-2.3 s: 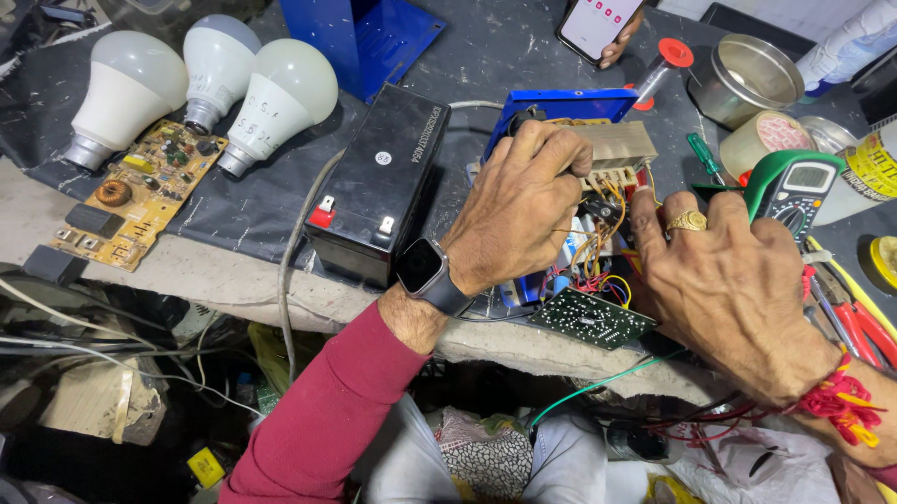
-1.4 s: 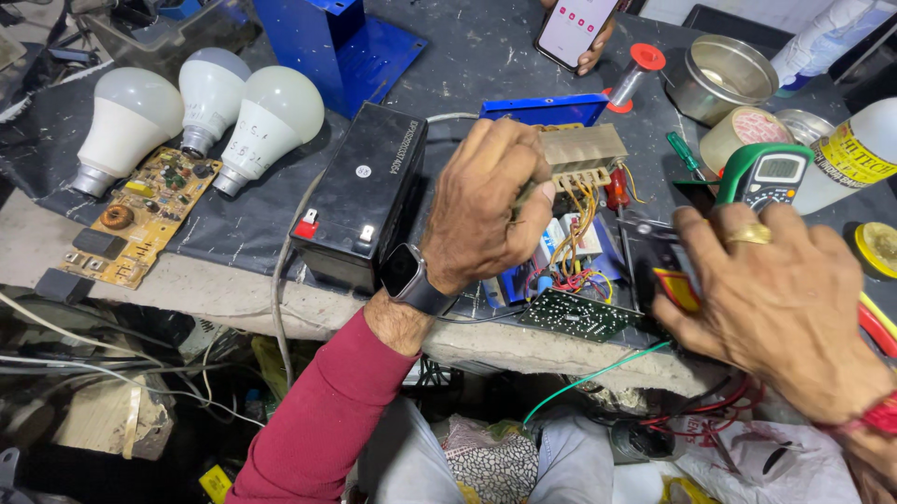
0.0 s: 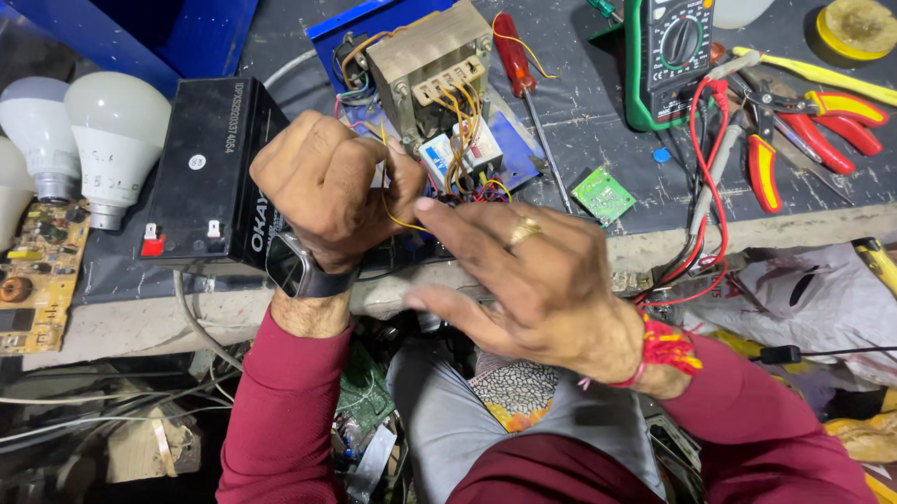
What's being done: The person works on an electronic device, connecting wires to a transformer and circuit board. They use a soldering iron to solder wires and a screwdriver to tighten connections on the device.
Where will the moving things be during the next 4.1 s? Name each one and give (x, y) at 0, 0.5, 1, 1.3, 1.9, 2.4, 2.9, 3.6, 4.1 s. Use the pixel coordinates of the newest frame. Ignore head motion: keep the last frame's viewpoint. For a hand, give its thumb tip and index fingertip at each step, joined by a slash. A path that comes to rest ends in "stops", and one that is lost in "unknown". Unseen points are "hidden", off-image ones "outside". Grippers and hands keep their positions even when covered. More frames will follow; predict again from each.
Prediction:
blue chassis device with transformer: (442, 119) (440, 117) (425, 108) (441, 98) (429, 114) (427, 110) stops
left hand: (395, 136)/(368, 163) (368, 90)/(344, 86) (409, 124)/(397, 50) (418, 113)/(414, 52) (412, 111)/(403, 62) (414, 110)/(401, 58) (417, 112)/(402, 60) (414, 108)/(403, 68) (422, 111)/(396, 54)
right hand: (427, 289)/(439, 215) (613, 203)/(593, 172) (799, 63)/(814, 31) (769, 84)/(780, 59) (774, 80)/(785, 60) (777, 72)/(786, 59) (773, 61)/(781, 54) (775, 52)/(779, 54) (792, 49)/(795, 57)

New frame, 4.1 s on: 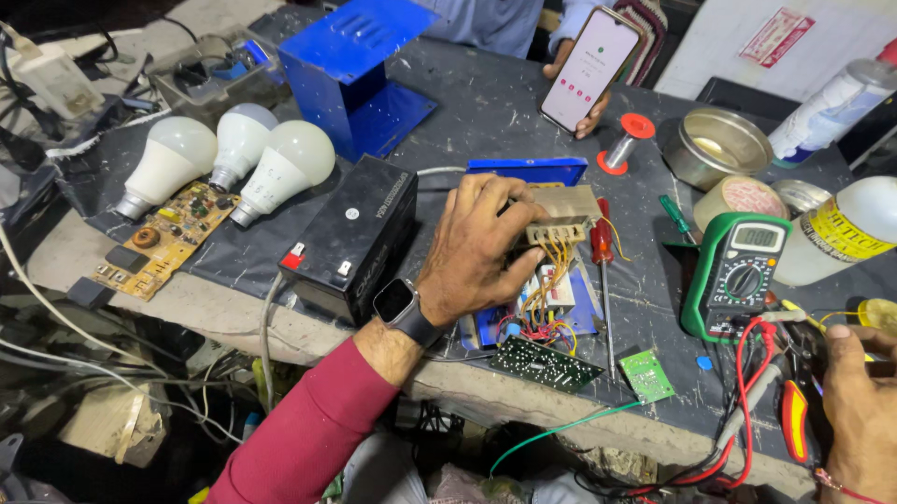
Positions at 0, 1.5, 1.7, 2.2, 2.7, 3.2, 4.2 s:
blue chassis device with transformer: (547, 259) (545, 263) (541, 261) (532, 259) (527, 262) (525, 258) (537, 269)
left hand: (537, 259)/(540, 218) (528, 257)/(536, 216) (530, 258)/(535, 216) (525, 257)/(527, 213) (514, 253)/(524, 214) (522, 257)/(521, 214) (528, 265)/(533, 219)

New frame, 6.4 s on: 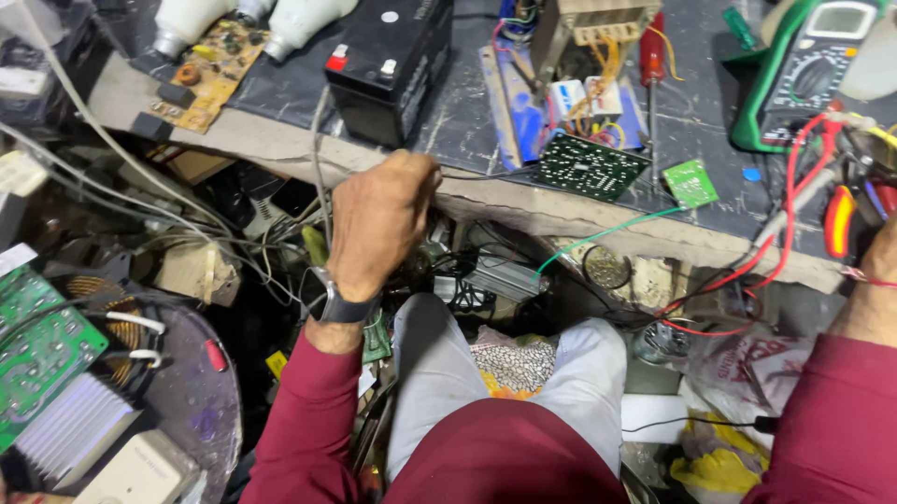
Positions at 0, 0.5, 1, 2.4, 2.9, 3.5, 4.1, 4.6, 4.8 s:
small green circuit board with wires: (690, 183) (690, 183) (690, 183) (616, 301) (575, 328) (476, 305) (500, 342) (484, 305) (495, 307)
left hand: (437, 177)/(433, 167) (447, 228)/(437, 209) (444, 237)/(433, 204) (533, 299)/(542, 257) (476, 256)/(503, 229) (477, 312)/(494, 312) (497, 340)/(504, 343) (490, 317)/(502, 331) (497, 318)/(508, 325)
right hand: (893, 164)/(886, 169) outside (717, 226)/(708, 125) (613, 326)/(653, 292) (570, 349)/(600, 321) (525, 323)/(534, 299) (485, 304)/(485, 304) (496, 313)/(617, 249) (490, 321)/(558, 254)

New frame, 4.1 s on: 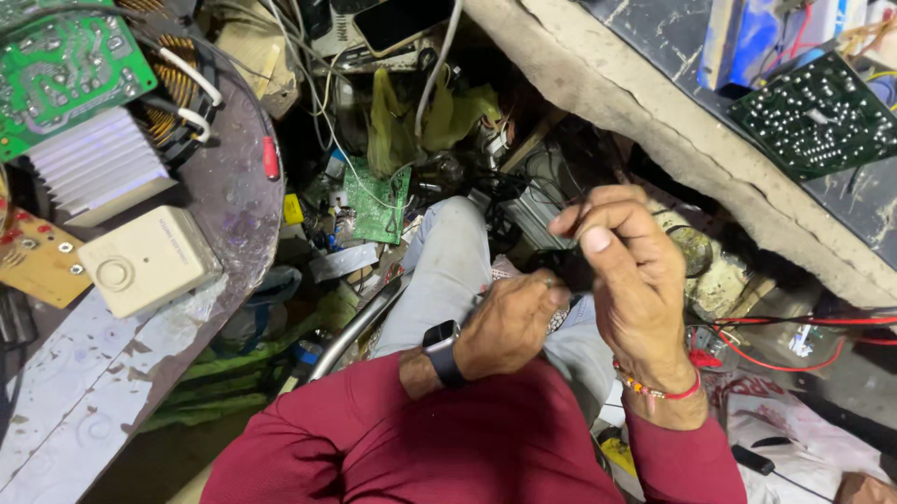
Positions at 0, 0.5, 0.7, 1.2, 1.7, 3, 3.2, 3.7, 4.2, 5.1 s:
small green circuit board with wires: (561, 287) (564, 240) (576, 248) (594, 269) (567, 295) (547, 268) (548, 293) (538, 280) (535, 311) (541, 277)
left hand: (565, 283)/(565, 290) (580, 256)/(574, 278) (590, 261)/(588, 274) (591, 291)/(583, 254) (579, 253)/(596, 236) (543, 236)/(516, 242) (528, 256)/(552, 233) (530, 262)/(532, 243) (529, 278)/(501, 261) (531, 263)/(532, 236)
right hand: (595, 237)/(589, 238) (603, 254)/(834, 249) (593, 258)/(734, 220) (629, 256)/(623, 250) (602, 264)/(587, 263) (546, 248)/(537, 248) (553, 246)/(536, 255) (539, 257)/(527, 260) (531, 266)/(518, 276) (542, 254)/(529, 261)

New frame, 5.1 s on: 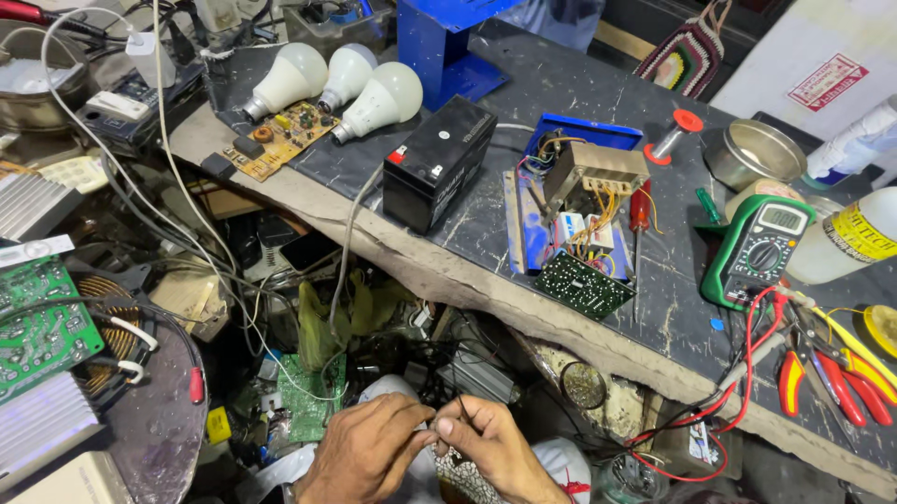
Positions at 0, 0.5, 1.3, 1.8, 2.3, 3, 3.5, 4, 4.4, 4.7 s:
small green circuit board with wires: (448, 441) (440, 436) (442, 409) (466, 455) (454, 444) (607, 411) (607, 414) (612, 426) (633, 420) (623, 384)
black Okaya battery: (437, 161) (437, 161) (437, 161) (437, 161) (437, 161) (437, 161) (448, 148) (458, 121) stops
left hand: (428, 435)/(423, 412) (421, 423)/(415, 414) (430, 397)/(410, 410) (442, 343)/(448, 324) (472, 335)/(481, 327) (457, 204)/(368, 131) (443, 162)/(406, 131) (520, 138)/(504, 133) (547, 132)/(536, 145) (550, 125)/(539, 138)
right hand: (446, 420)/(440, 429) (436, 424)/(435, 424) (450, 408)/(441, 408) (456, 421)/(446, 422) (463, 434)/(454, 422) (652, 372)/(650, 370) (670, 305)/(676, 310) (642, 309)/(668, 311) (633, 291)/(678, 273) (657, 288)/(692, 270)

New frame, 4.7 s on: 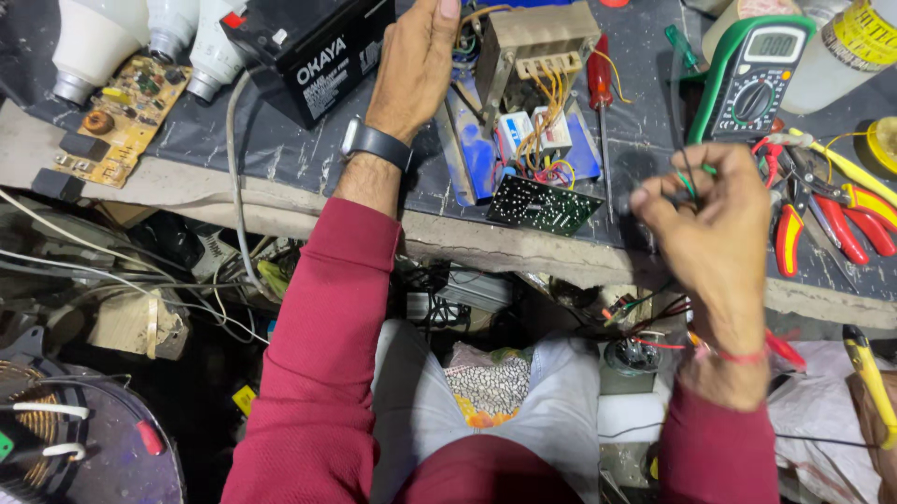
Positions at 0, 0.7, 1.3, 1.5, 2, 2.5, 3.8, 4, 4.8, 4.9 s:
blue chassis device with transformer: (530, 101) (533, 96) (553, 115) (532, 136) (528, 134) stops
small green circuit board with wires: (617, 308) (646, 323) hidden hidden hidden hidden (486, 374) (486, 393) (464, 385) (457, 388)
left hand: outside/(450, 18) outside/(445, 35) (450, 38)/(441, 105) (438, 78)/(441, 98) (389, 126)/(375, 96) (498, 330)/(486, 268) (473, 297)/(456, 248) (482, 220)/(460, 160) (499, 191)/(448, 100) (495, 192)/(452, 102)
right hand: (638, 186)/(677, 151) (618, 175)/(680, 145) (551, 286)/(555, 255) (521, 304)/(537, 244) (521, 310)/(553, 246) (519, 335)/(539, 267) (524, 310)/(515, 300) (527, 317)/(515, 307) (509, 327)/(499, 320) (508, 327)/(499, 320)

